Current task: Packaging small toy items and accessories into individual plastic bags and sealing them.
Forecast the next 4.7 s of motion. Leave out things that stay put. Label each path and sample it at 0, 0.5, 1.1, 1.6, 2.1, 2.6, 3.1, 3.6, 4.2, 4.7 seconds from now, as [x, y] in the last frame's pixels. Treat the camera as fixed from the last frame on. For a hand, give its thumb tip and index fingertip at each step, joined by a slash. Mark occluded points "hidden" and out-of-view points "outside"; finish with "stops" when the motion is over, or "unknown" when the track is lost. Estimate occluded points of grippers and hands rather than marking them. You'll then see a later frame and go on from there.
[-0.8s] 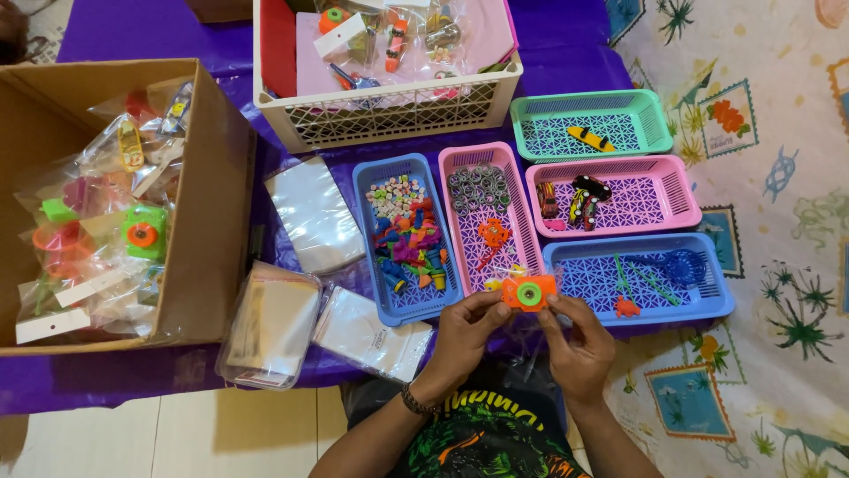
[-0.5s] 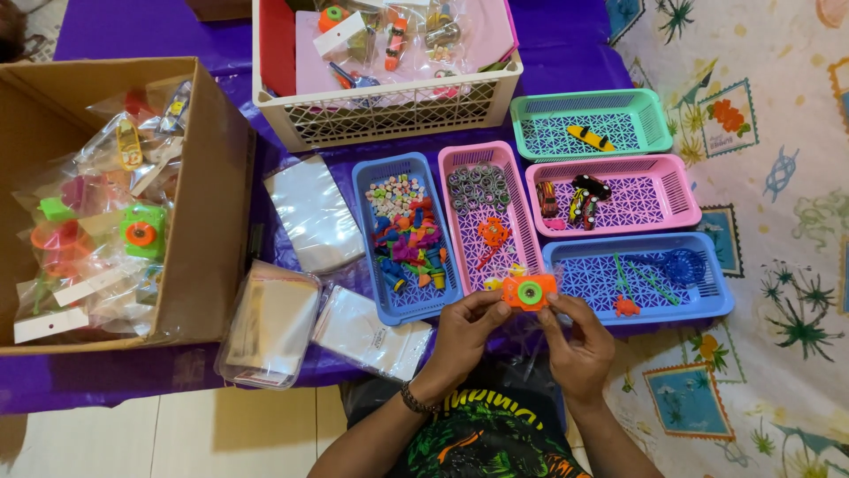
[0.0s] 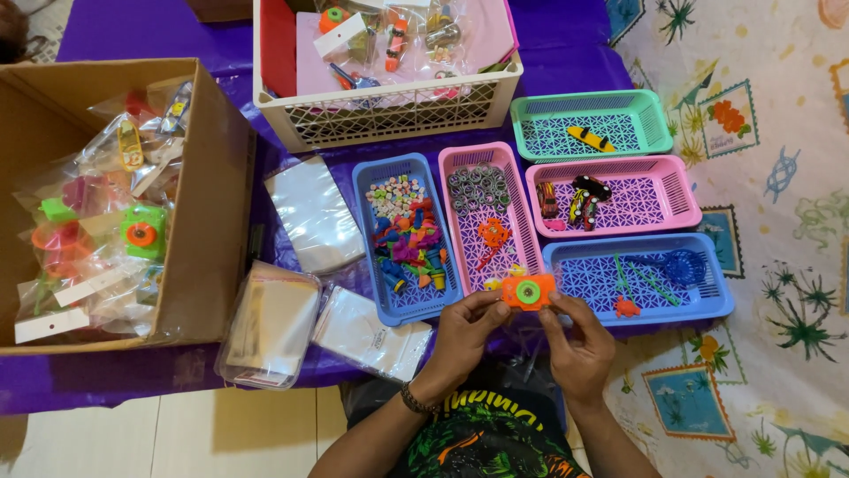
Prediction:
orange toy camera with green lens: [528, 292] [501, 281] [466, 276] [499, 295] [505, 305] [500, 301] [499, 304] [506, 309] [500, 317] [493, 330]
small clear plastic bag: [523, 341] [514, 337] [501, 319] [502, 330] [505, 328] [501, 330] stops
left hand: [507, 308]/[510, 294] [496, 302]/[503, 292] [487, 296]/[473, 267] [474, 294]/[474, 277] [492, 295]/[497, 266] [470, 284]/[485, 278] [468, 285]/[482, 275] [480, 293]/[491, 270] [482, 288]/[494, 286] [491, 285]/[498, 285]
right hand: [544, 314]/[554, 295] [544, 303]/[558, 277] [511, 293]/[515, 278] [530, 286]/[538, 264] [524, 287]/[537, 258] [540, 273]/[539, 274] [542, 277]/[537, 268] [529, 278]/[524, 279] [515, 286]/[512, 288] [517, 285]/[522, 260]

